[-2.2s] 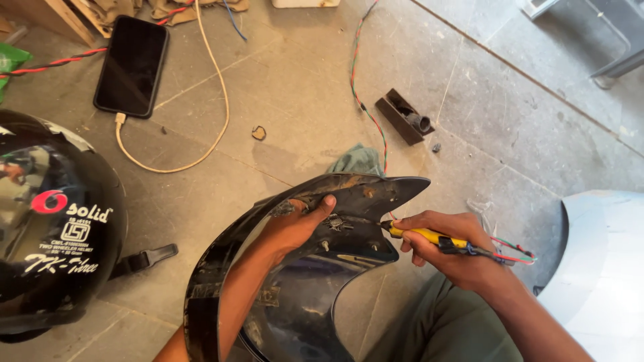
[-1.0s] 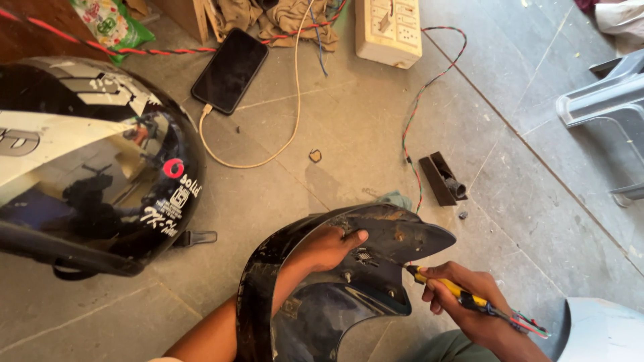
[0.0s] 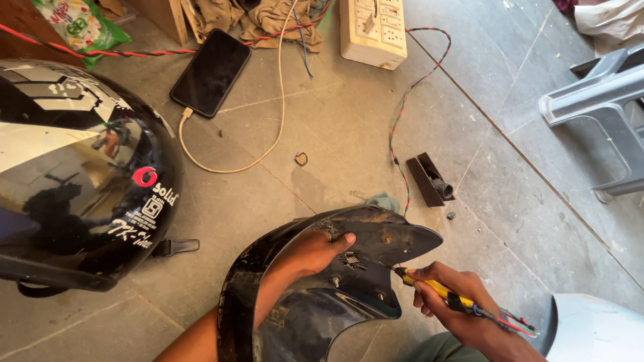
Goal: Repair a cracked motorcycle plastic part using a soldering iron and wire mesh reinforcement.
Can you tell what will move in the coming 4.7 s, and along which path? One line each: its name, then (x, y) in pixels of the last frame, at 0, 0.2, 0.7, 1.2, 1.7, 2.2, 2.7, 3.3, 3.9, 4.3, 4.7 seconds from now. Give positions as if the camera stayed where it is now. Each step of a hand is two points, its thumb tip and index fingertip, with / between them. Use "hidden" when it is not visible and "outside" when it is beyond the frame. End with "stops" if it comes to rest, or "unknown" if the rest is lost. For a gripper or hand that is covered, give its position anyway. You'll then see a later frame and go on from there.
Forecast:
right hand: (419, 287)/(411, 278) (420, 287)/(412, 279) (422, 285)/(414, 279) (417, 284)/(413, 282) (413, 285)/(408, 279) (416, 282)/(411, 275) (409, 287)/(410, 278) (406, 283)/(407, 274) (419, 282)/(414, 277) (411, 283)/(405, 274) (403, 281)/(404, 273)

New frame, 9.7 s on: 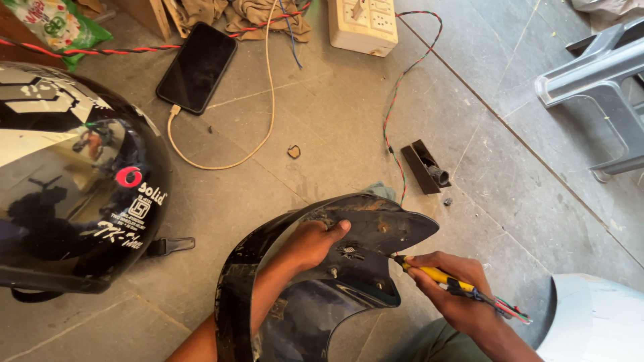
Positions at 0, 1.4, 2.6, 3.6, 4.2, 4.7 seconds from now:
right hand: (413, 274)/(414, 264) (412, 269)/(409, 258) (409, 267)/(404, 258) (413, 272)/(409, 262) (405, 268)/(402, 258) (411, 269)/(409, 261)

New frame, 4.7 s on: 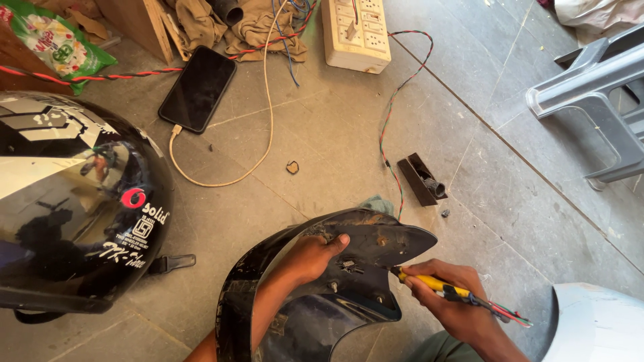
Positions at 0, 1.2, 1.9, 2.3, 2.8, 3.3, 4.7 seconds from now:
black plastic motorcycle fairing: (323, 290) (324, 276) (321, 278) stops
left hand: (347, 237)/(316, 262) (348, 234)/(328, 256) (346, 236)/(325, 257) (347, 235)/(321, 261) stops

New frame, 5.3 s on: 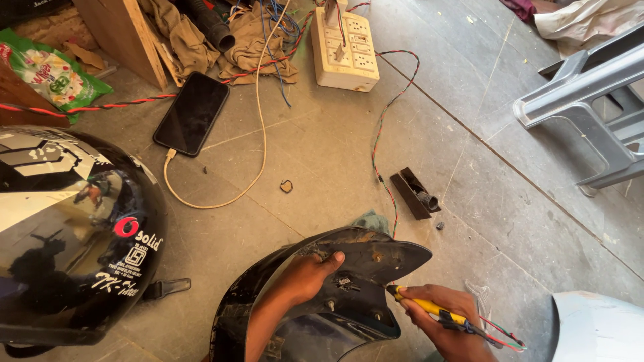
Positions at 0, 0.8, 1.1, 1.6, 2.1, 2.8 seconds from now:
black plastic motorcycle fairing: (318, 302) (317, 301) (317, 302) (318, 301) (319, 292) (325, 272)
yellow soldering iron: (427, 306) (429, 302) (426, 301) (439, 298) (534, 256) (465, 217)
left hand: (343, 255)/(319, 282) (343, 255)/(318, 283) (343, 255)/(317, 284) (344, 255)/(313, 280) (340, 258)/(321, 281) (327, 252)/(298, 275)
right hand: (406, 305)/(405, 296) (409, 301)/(404, 293) (406, 300)/(402, 292) (421, 300)/(416, 292) (529, 248)/(526, 242) (408, 217)/(405, 212)

